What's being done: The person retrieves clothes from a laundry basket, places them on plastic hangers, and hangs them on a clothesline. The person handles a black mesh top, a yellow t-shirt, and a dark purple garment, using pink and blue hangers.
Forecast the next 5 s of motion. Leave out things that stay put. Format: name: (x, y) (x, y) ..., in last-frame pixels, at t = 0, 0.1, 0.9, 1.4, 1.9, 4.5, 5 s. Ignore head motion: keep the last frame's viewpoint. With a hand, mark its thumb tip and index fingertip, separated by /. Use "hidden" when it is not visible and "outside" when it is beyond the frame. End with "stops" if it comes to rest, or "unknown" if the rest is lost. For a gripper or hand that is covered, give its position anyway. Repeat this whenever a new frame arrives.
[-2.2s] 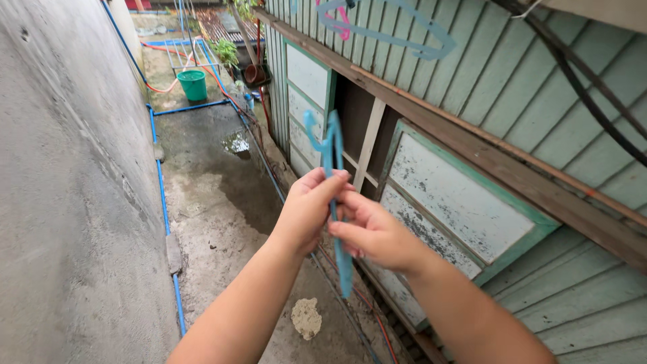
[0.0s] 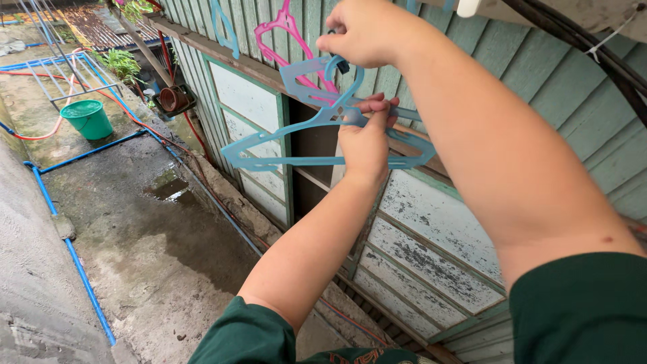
blue plastic hanger: (326, 136) (325, 137) (318, 137) (295, 136) (221, 166) (276, 93) (273, 88)
translucent pale blue hanger: (308, 79) (308, 79) (308, 79) (377, 65) (365, 108) (311, 116) (311, 115)
dark grey clothespin: (342, 64) (342, 66) (407, 37) (466, 11) (466, 11) hidden hidden
left hand: (386, 103)/(381, 107) (385, 104)/(380, 107) (377, 108)/(374, 109) (357, 114)/(353, 113) (275, 164)/(267, 146) (306, 87)/(309, 75) (304, 82)/(306, 73)

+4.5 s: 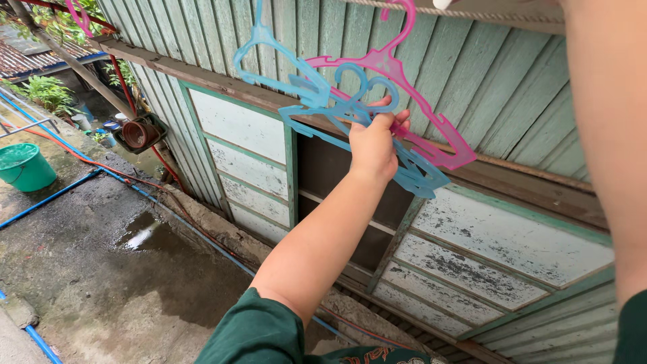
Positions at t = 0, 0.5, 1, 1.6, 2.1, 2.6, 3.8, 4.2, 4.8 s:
blue plastic hanger: (349, 123) (345, 118) (344, 116) (365, 112) (337, 169) (277, 110) (287, 109) (285, 107) (265, 111)
translucent pale blue hanger: (389, 142) (388, 141) (384, 142) (412, 134) (384, 192) (326, 132) (338, 138) (338, 135) (322, 141)
pink plastic hanger: (396, 86) (396, 86) (396, 86) (415, 44) (359, 159) (288, 101) (301, 104) (302, 101) (281, 99)
small light blue hanger: (273, 61) (273, 61) (273, 61) (273, 61) (273, 61) (273, 61) (273, 61) (273, 61) (315, 83)
left hand: (390, 113)/(387, 98) (387, 109)/(382, 97) (384, 110)/(377, 100) (406, 89)/(404, 76) (373, 155)/(368, 143) (310, 90)/(297, 84) (324, 91)/(320, 83) (324, 87)/(319, 80) (304, 89)/(296, 83)

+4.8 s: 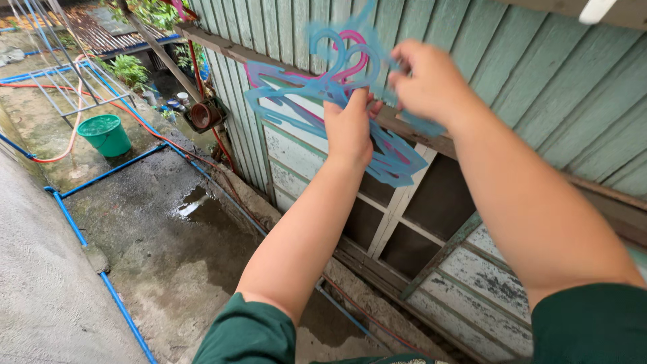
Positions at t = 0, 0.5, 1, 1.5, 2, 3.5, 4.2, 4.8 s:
blue plastic hanger: (321, 101) (385, 185) outside outside hidden hidden hidden hidden
pink plastic hanger: (339, 91) (395, 186) (601, 363) outside outside hidden hidden hidden
small light blue hanger: (376, 76) (393, 161) hidden hidden hidden hidden hidden hidden
left hand: (364, 82)/(356, 75) (423, 201)/(418, 186) outside outside unknown
right hand: (395, 77)/(393, 60) (410, 246)/(418, 221) outside outside unknown

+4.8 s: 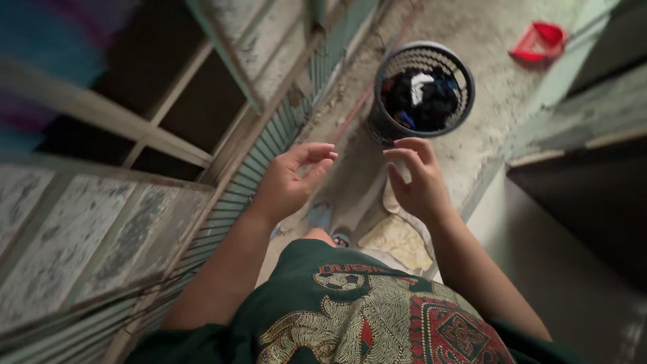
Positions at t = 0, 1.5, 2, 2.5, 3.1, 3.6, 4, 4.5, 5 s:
dark purple garment: (430, 113) (411, 132) (391, 150) (441, 120) (441, 120) hidden hidden hidden hidden
black mesh top with white patch: (417, 91) (417, 91) (417, 91) (417, 91) (390, 92) (161, 136) outside outside outside
left hand: (327, 164)/(331, 148) (361, 165)/(362, 159) (386, 171)/(388, 150) (382, 174)/(380, 164) (367, 170)/(366, 161) (307, 172)/(292, 142) (212, 186)/(174, 170) (161, 186)/(164, 174) (128, 183)/(109, 172)
right hand: (390, 167)/(389, 153) (404, 151)/(417, 145) (407, 175)/(410, 172) (415, 137)/(420, 118) (402, 134)/(410, 132) (321, 142)/(327, 148) (213, 134)/(224, 142) (154, 148)/(161, 152) (152, 171)/(142, 159)

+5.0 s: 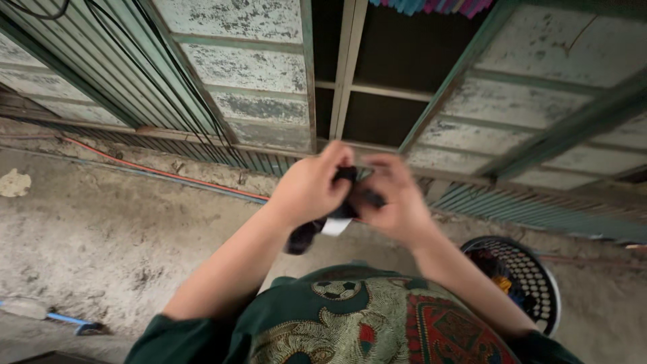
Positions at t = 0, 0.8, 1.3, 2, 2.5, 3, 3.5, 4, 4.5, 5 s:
black mesh top with white patch: (339, 202) (339, 150) (340, 109) (373, 121) (361, 151) (389, 139) (365, 135) (353, 137) (341, 141) (363, 140)
pink plastic hanger: hidden outside outside outside outside outside (460, 78) (469, 78) (364, 145) (357, 141)
left hand: (339, 183)/(341, 163) (256, 156)/(248, 130) (223, 148)/(217, 128) (266, 147)/(286, 124) (340, 139)/(345, 132) (342, 126)/(349, 125) (341, 108)/(362, 82) (287, 135)/(322, 95) (261, 160)/(287, 121) (273, 177)/(294, 149)
right hand: (361, 195)/(368, 183) (405, 171)/(388, 139) (450, 129)/(432, 113) (424, 124)/(400, 100) outside outside (434, 149)/(432, 141) (396, 147)/(393, 142) (402, 163)/(400, 157) (407, 153)/(399, 148)

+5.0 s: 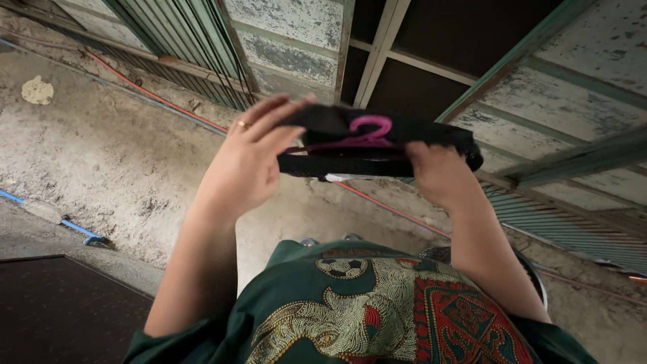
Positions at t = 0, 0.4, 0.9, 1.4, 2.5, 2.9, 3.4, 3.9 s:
black mesh top with white patch: (369, 147) (362, 155) (354, 172) (362, 154) (352, 137) (375, 129) (375, 126) (377, 140)
pink plastic hanger: (364, 144) (383, 125) (377, 130) (363, 122) (403, 85) (410, 84) (414, 71) (404, 90)
left hand: (269, 154)/(297, 130) (266, 183)/(306, 160) (320, 145)/(311, 131) (303, 138)/(289, 129) (259, 126)/(255, 119) (267, 109)/(236, 95) (306, 139)/(310, 132) (306, 109)/(293, 100)
right hand: (416, 158)/(410, 151) (430, 140)/(428, 130) (423, 142)/(430, 119) (468, 124)/(460, 113) (463, 111)/(461, 91) (464, 112)/(463, 93) (458, 108)/(459, 81) (460, 115)/(453, 82)

